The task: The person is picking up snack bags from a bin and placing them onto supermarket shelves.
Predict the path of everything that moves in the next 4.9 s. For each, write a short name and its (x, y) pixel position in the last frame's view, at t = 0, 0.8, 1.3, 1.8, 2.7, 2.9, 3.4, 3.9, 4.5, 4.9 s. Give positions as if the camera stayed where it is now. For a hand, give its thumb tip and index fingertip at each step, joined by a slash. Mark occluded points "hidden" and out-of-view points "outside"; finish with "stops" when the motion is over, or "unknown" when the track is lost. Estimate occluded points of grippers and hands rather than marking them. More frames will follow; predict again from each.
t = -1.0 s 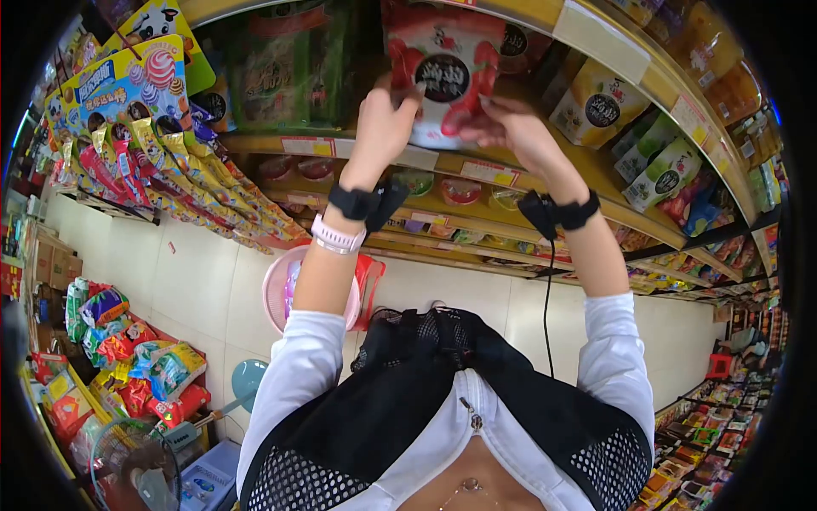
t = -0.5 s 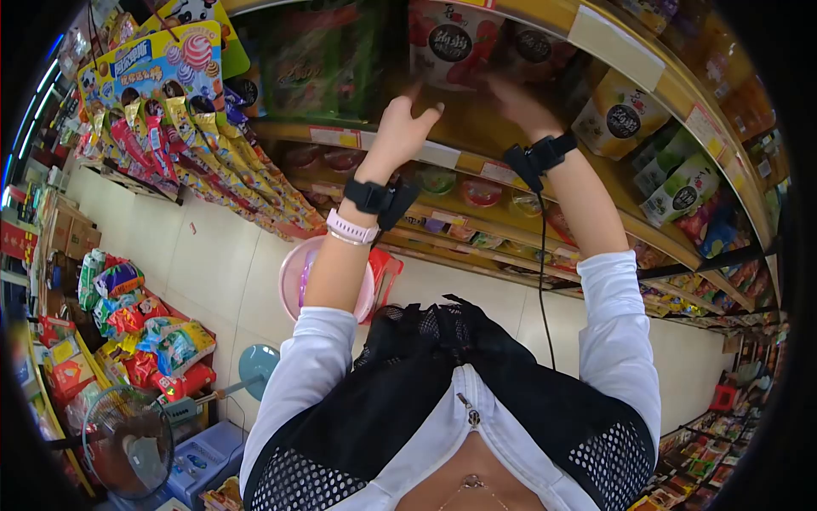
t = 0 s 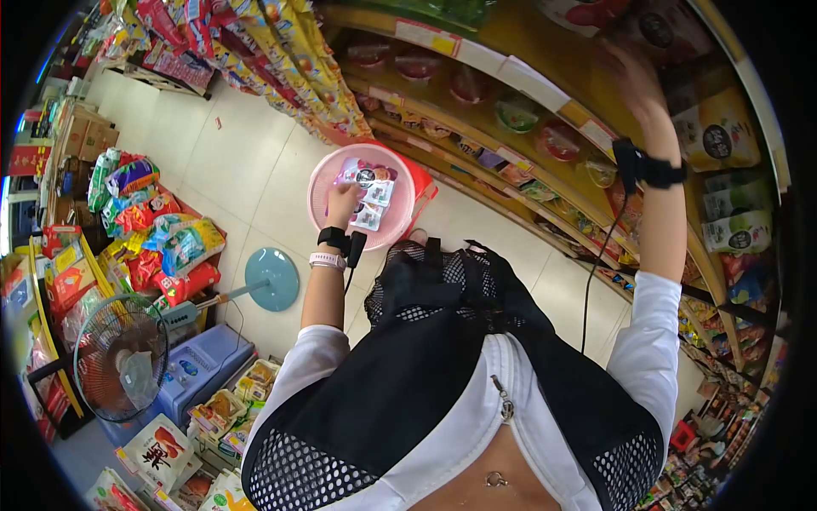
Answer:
purple and white jelly pouch: (366, 212) (350, 210) (349, 203) (378, 175) (647, 53) stops
purple and white jelly pouch: (370, 180) (370, 180) (370, 180) (370, 180) (370, 180) (370, 180) (370, 180) (357, 181) (392, 153) (611, 83)
left hand: (356, 184)/(359, 185) (353, 209)/(362, 211) (346, 203)/(351, 208) (359, 178)/(363, 179) (411, 179)/(415, 179) (381, 201)/(386, 201) (360, 213)/(363, 217) (371, 194)/(375, 198) (368, 185)/(376, 179) (558, 115)/(561, 110)
right hand: (611, 47)/(604, 32) (540, 193)/(538, 188) (501, 180)/(500, 177) (465, 191)/(468, 169) (655, 81)/(655, 72) (645, 87)/(643, 76) (645, 110)/(647, 103) (644, 121)/(645, 114) (640, 116)/(641, 112) (636, 162)/(638, 144)

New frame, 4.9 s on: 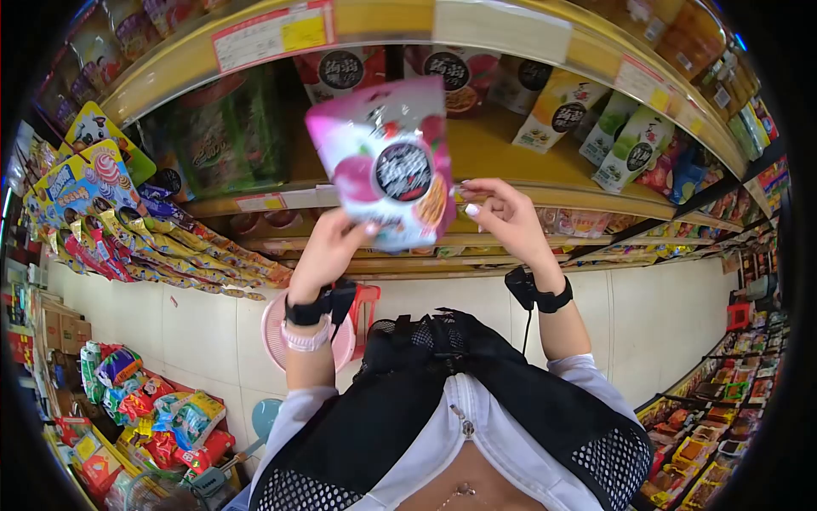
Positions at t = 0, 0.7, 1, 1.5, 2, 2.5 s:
purple and white jelly pouch: (393, 166) (454, 105) (460, 109) stops
left hand: (373, 225)/(378, 215) (407, 136)/(405, 119) (400, 138)/(404, 118) (416, 171)/(410, 158) (415, 175)/(405, 163) (379, 308)/(370, 301)
right hand: (472, 206)/(470, 185) (625, 193)/(636, 180) (645, 143)/(663, 129) (637, 175)/(652, 161) (591, 221)/(600, 214) (596, 203)/(600, 199)

